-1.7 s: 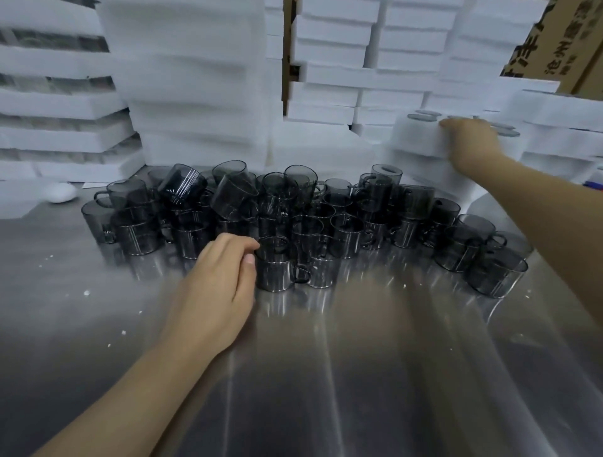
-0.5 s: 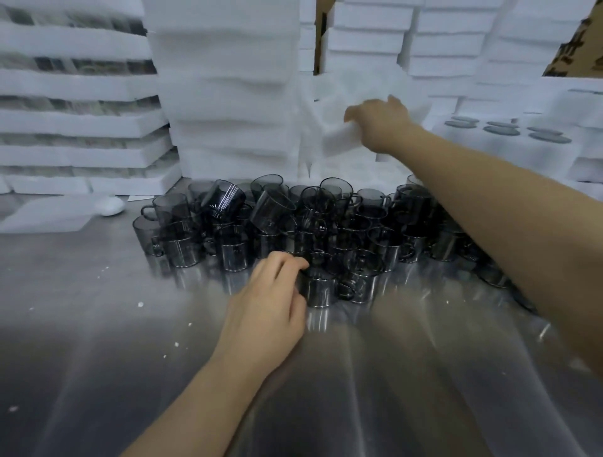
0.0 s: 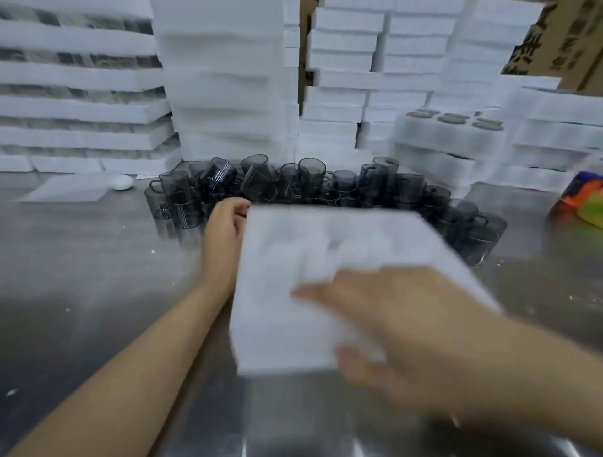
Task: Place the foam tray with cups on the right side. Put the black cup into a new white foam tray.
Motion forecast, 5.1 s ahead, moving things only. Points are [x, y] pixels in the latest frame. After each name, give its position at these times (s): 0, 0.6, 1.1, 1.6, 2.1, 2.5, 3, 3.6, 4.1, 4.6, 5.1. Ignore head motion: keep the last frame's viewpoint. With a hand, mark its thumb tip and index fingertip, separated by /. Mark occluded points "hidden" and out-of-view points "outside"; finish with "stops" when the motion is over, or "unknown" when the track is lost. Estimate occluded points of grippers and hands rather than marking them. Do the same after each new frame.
white foam tray: [344, 283] [326, 317] [333, 321] [339, 299] stops
black glass cup: [359, 219] [359, 219] [376, 191] [284, 233] [301, 205] [290, 216] [275, 228] [278, 251] stops
black glass cup: [452, 226] [452, 226] [452, 226] [452, 226] [452, 226] [452, 226] [452, 226] [452, 226] [429, 210] [402, 191] [311, 216]
left hand: [239, 221]/[249, 206] [233, 214]/[230, 245] [265, 272]/[227, 286] [255, 213]/[235, 249] [282, 196]/[282, 188] [277, 203]/[278, 180] [262, 203]/[264, 196] [269, 229]/[273, 236] [267, 237]/[266, 244] [266, 232]/[267, 239] [284, 233]/[282, 217]
right hand: [340, 356]/[295, 291] [388, 223]/[377, 212] [362, 201]/[370, 197] [310, 244]/[308, 243] [306, 231]/[316, 185] [304, 240]/[299, 196] [299, 238]/[290, 207] [297, 254]/[285, 243] [408, 209]/[397, 192] [411, 193]/[403, 168] [326, 225]/[314, 228]

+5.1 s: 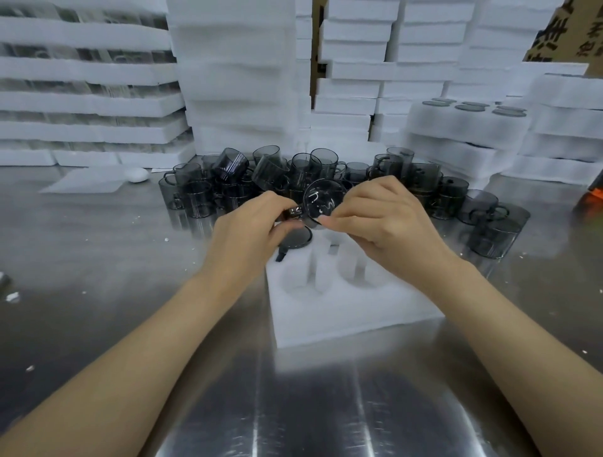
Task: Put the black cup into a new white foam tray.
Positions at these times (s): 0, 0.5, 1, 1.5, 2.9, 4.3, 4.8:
black glass cup: [323, 202] [324, 213] [332, 213] [335, 210] [340, 231] stops
black glass cup: [492, 238] [492, 238] [492, 238] [492, 238] [492, 238] [412, 199] [368, 198]
left hand: [296, 219]/[294, 203] [289, 212]/[291, 209] [298, 212]/[299, 191] [294, 208]/[298, 209] [293, 211]/[296, 213] stops
right hand: [339, 211]/[326, 213] [331, 236]/[328, 178] [326, 228]/[326, 189] [336, 226]/[353, 227] [351, 206]/[337, 201] [402, 205]/[408, 195] [378, 210]/[365, 170]

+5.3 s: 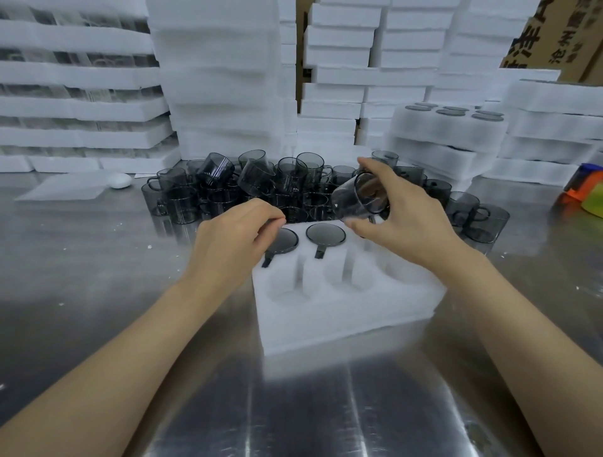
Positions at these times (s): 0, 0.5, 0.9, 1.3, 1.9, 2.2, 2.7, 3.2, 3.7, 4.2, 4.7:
black glass cup: [359, 198] [377, 218] [371, 222] [370, 231] stops
black glass cup: [488, 223] [488, 223] [488, 223] [488, 223] [488, 223] [488, 223] [497, 220] [464, 254] [433, 235] [387, 196] [365, 198]
black glass cup: [462, 208] [462, 208] [462, 208] [462, 208] [462, 208] [462, 208] [464, 208] [449, 232] [403, 222] stops
left hand: [277, 218]/[281, 220] [275, 217]/[281, 220] [276, 217]/[282, 220] [275, 219]/[281, 221] [274, 220]/[279, 221] [273, 221]/[279, 222] [273, 223]/[278, 223] [275, 222]/[281, 223] [263, 229]/[261, 243] [256, 223]/[258, 221] [258, 224]/[259, 219]
right hand: [346, 218]/[355, 159] [360, 210]/[390, 195] [348, 220]/[357, 176] [349, 220]/[354, 194] [358, 214]/[341, 206] [351, 232]/[336, 214] [459, 233]/[460, 203] [458, 235]/[446, 227] [406, 239]/[429, 217] [381, 179]/[390, 171] [352, 219]/[362, 172]

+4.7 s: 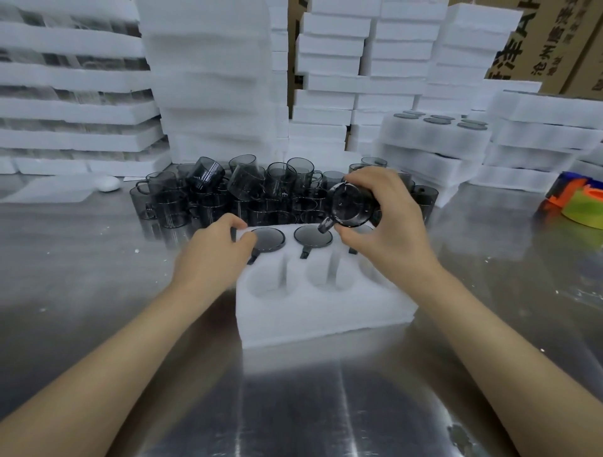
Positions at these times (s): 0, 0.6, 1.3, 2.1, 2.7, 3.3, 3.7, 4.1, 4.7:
black glass cup: [350, 204] [338, 214] [338, 229] [321, 210] [273, 246] [275, 268] [274, 269] [272, 273] [271, 280]
right hand: [340, 224]/[349, 179] [332, 234]/[335, 188] [325, 222]/[338, 206] [324, 230]/[317, 189] [282, 258]/[261, 231] [288, 281]/[300, 286] [280, 275]/[291, 280] [282, 284]/[263, 275] [284, 277]/[258, 270]

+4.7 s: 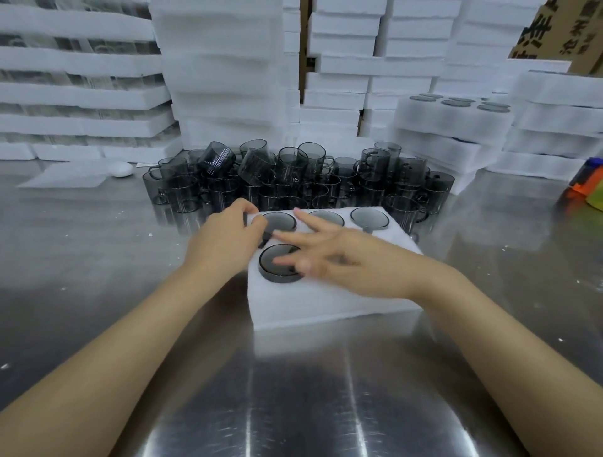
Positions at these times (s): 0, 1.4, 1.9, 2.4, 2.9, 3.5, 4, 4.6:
black glass cup: [400, 211] [339, 187] [325, 213] [339, 231] [345, 245] [344, 249] [336, 257] [340, 254]
right hand: [295, 260]/[269, 253] [347, 214]/[352, 205] [356, 218]/[345, 213] [339, 240]/[357, 236] [339, 245]/[340, 228] [340, 268]/[312, 226] [297, 265]/[282, 226] [344, 207]/[328, 156]

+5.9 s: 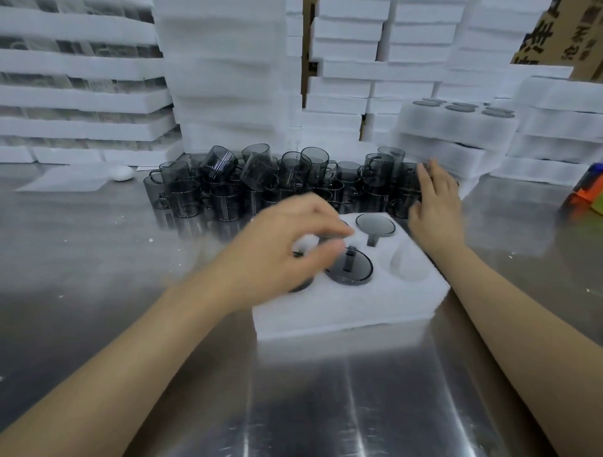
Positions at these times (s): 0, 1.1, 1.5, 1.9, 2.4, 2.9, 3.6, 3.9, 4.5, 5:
black glass cup: [413, 177] [425, 169] [376, 173] [345, 191] [348, 192] [347, 217] [407, 245] [412, 254] [402, 262] [400, 263]
left hand: [345, 239]/[353, 232] [344, 304]/[359, 233] [374, 300]/[366, 205] [392, 284]/[369, 214] [349, 226]/[309, 168] [339, 246]/[315, 159] [321, 224]/[303, 166] [325, 225]/[310, 170] [331, 228]/[323, 180] [331, 233]/[337, 193]
right hand: [425, 204]/[425, 165] [429, 188]/[426, 182] [383, 185]/[387, 190] [360, 201]/[361, 205] [365, 210]/[359, 202] [347, 234]/[344, 183] [373, 235]/[391, 246] [388, 265]/[410, 261] [366, 243]/[339, 229] [363, 244]/[342, 216]

